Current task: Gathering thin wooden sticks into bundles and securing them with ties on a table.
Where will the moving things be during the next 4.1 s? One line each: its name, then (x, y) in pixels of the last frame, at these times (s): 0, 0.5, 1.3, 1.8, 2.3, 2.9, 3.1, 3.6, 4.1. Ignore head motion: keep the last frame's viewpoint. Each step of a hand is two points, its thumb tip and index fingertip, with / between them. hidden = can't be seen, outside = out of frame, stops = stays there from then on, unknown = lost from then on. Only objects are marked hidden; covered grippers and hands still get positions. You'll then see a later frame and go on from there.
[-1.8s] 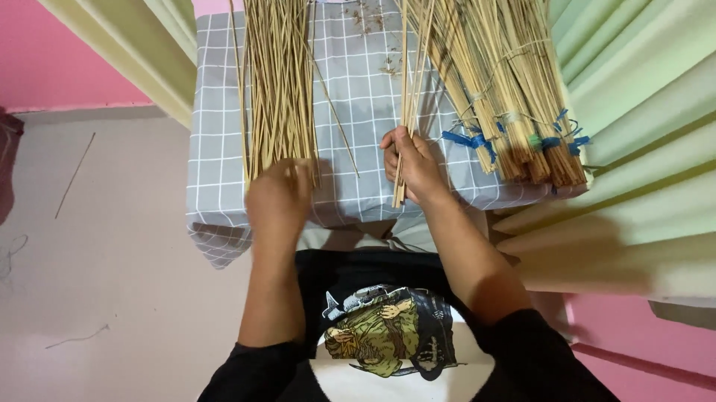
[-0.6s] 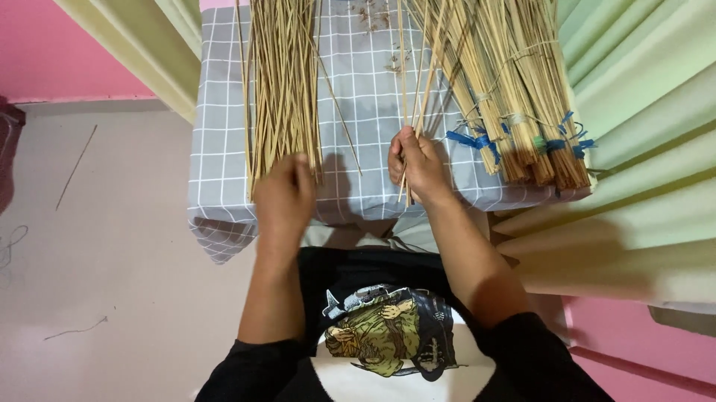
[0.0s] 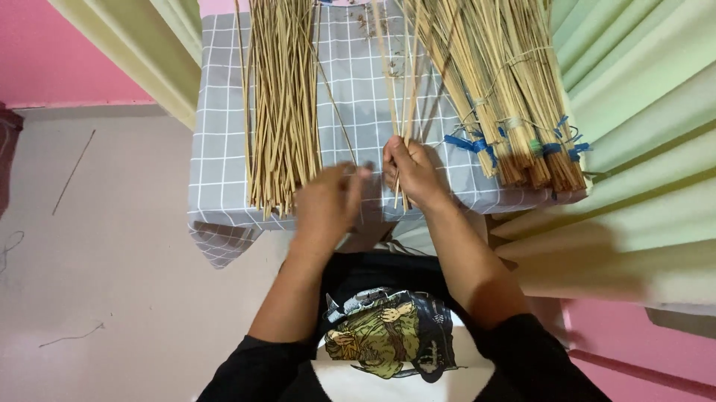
small bunch of thin wooden sticks: (403, 100) (400, 103) (408, 97) (412, 101) (415, 99) (416, 101) (426, 92) (423, 93) (410, 87)
left hand: (359, 174)/(350, 166) (371, 185)/(376, 183) (399, 192)/(397, 191) (375, 183)/(383, 192) (287, 174)/(284, 191) (401, 200)/(400, 205) (356, 185)/(363, 185) (283, 170)/(281, 172) (392, 187)/(397, 183)
right hand: (398, 131)/(388, 158) (394, 135)/(383, 159) (402, 129)/(386, 147) (405, 131)/(389, 146) (408, 130)/(391, 144) (408, 132)/(386, 143) (411, 131)/(390, 140) (411, 131)/(389, 141) (403, 137)/(369, 138)

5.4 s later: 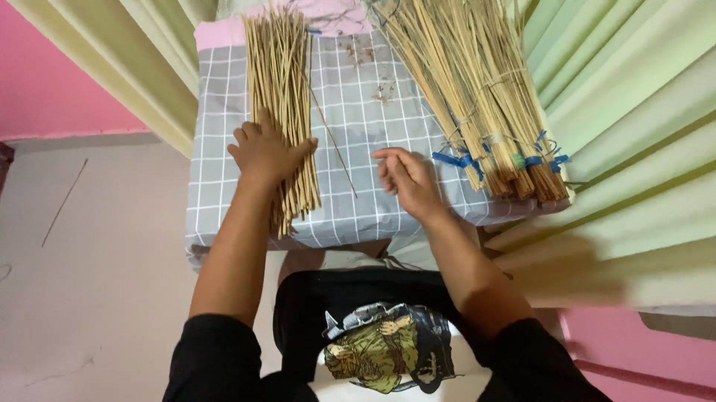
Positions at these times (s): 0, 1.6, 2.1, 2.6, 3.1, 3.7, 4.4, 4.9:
thick bundle of thin wooden sticks: hidden outside (413, 56) (404, 87) (361, 97) (334, 95) (355, 107) (211, 138)
pale string tie: hidden (680, 15) (440, 144) (406, 173) (390, 191) (384, 200) (387, 203) (363, 229)
left hand: (314, 136)/(257, 111) (305, 136)/(257, 111) (310, 128)/(267, 108) (399, 182)/(394, 170) (378, 190)/(379, 188) (373, 200)/(373, 199) (379, 198)/(369, 172) (323, 211)/(322, 152)
right hand: (401, 150)/(380, 150) (668, 30)/(667, 11) (444, 147)/(448, 124) (419, 173)/(404, 170) (401, 192)/(382, 181) (389, 208)/(372, 182) (394, 211)/(377, 183) (374, 234)/(360, 211)

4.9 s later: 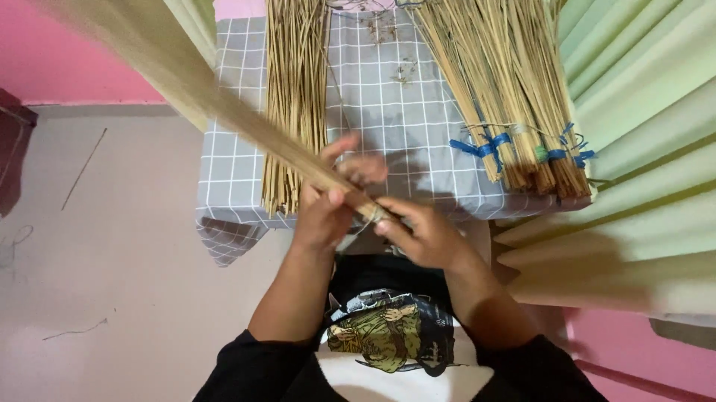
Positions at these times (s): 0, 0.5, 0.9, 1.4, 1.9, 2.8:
thick bundle of thin wooden sticks: (229, 112) (170, 139) (171, 180) (166, 191) (199, 78) (220, 65)
pale string tie: (376, 214) (367, 222) (349, 211) (327, 195) (329, 87) (331, 77)
left hand: (338, 193)/(339, 133) (290, 164)/(310, 204) (255, 171)/(280, 206) (223, 172)/(261, 201) (226, 56)/(258, 92) (248, 51)/(279, 83)
right hand: (386, 220)/(373, 196) (401, 233)/(395, 172) (404, 234)/(392, 206) (622, 192)/(635, 167) (619, 77)/(659, 38) (454, 83)/(445, 101)

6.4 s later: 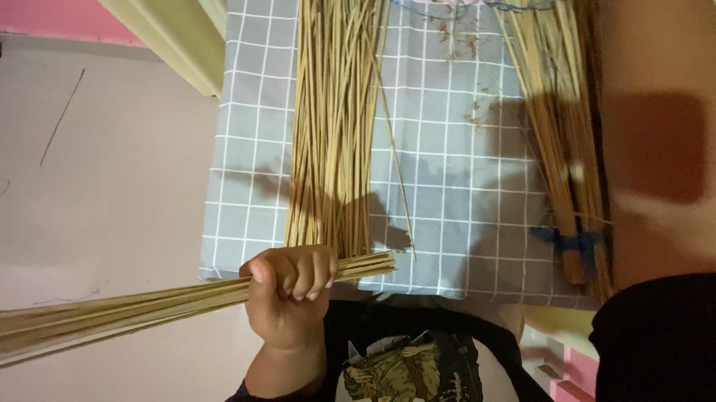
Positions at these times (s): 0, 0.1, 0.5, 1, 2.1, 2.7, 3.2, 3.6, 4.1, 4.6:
thick bundle of thin wooden sticks: (168, 304) (169, 311) (169, 300) (505, 174) (539, 164) (542, 169) (515, 170) (540, 166) (521, 164) (517, 167)
left hand: (263, 261)/(285, 303) (267, 268)/(289, 309) (342, 295)/(347, 336) (471, 269)/(484, 263) (274, 245)/(274, 244) (307, 248)/(303, 236) (478, 265)/(483, 261) (302, 254)/(304, 245) (306, 254)/(293, 240) (484, 272)/(479, 250)

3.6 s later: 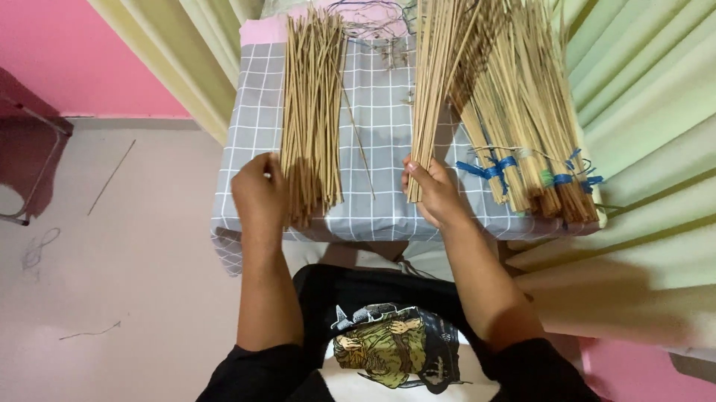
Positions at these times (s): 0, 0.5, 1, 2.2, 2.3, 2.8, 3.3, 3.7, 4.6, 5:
thick bundle of thin wooden sticks: (431, 89) (419, 89) (416, 91) (422, 96) (423, 93) (427, 92) (432, 92) (429, 91) (431, 90) (427, 96)
single thin wooden stick: hidden hidden hidden hidden hidden (408, 104) (248, 82) (273, 114) hidden hidden
single thin wooden stick: hidden hidden hidden hidden hidden hidden hidden hidden (389, 89) (257, 124)
left hand: (279, 158)/(282, 160) (284, 166)/(276, 160) (407, 164)/(403, 153) (279, 173)/(274, 172) (308, 166)/(308, 159) (400, 192)/(405, 179) (263, 168)/(261, 162) (268, 185)/(268, 184) (390, 191)/(393, 184) (256, 180)/(255, 175)

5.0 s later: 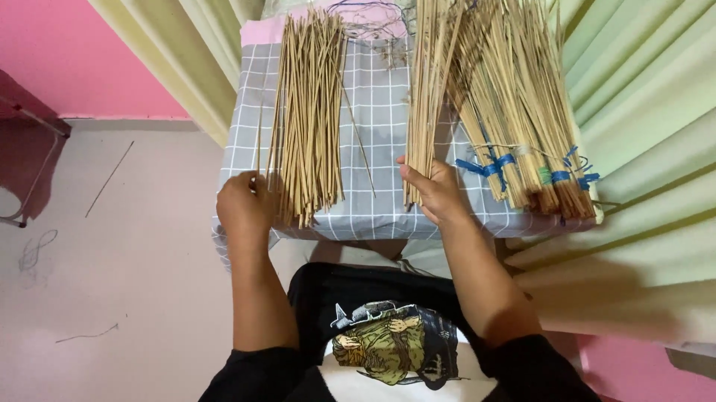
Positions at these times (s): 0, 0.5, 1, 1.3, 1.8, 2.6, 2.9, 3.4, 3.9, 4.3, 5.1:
thick bundle of thin wooden sticks: (427, 95) (421, 109) (416, 110) (416, 110) (431, 107) (439, 98) (445, 100) (460, 106) (455, 100) (448, 106) (428, 122)
single thin wooden stick: hidden hidden (409, 176) (410, 188) (416, 191) (420, 187) (417, 200) (327, 231) (187, 180) (279, 116) hidden
left hand: (258, 178)/(257, 174) (372, 177)/(367, 172) (400, 188)/(400, 175) (398, 188)/(395, 169) (284, 165)/(283, 148) (379, 192)/(375, 197) (410, 253)/(410, 259) (234, 319)/(242, 313) (190, 213)/(194, 216) (276, 181)/(273, 185) (403, 196)/(404, 194)
right hand: (400, 162)/(400, 157) (393, 169)/(398, 166) (392, 172)/(400, 178) (397, 167)/(403, 170) (407, 162)/(408, 160) (412, 159)/(410, 157) (415, 157)/(414, 156) (417, 159)/(419, 157) (411, 161)/(414, 160) (412, 158)/(412, 157) (399, 164)/(400, 168)

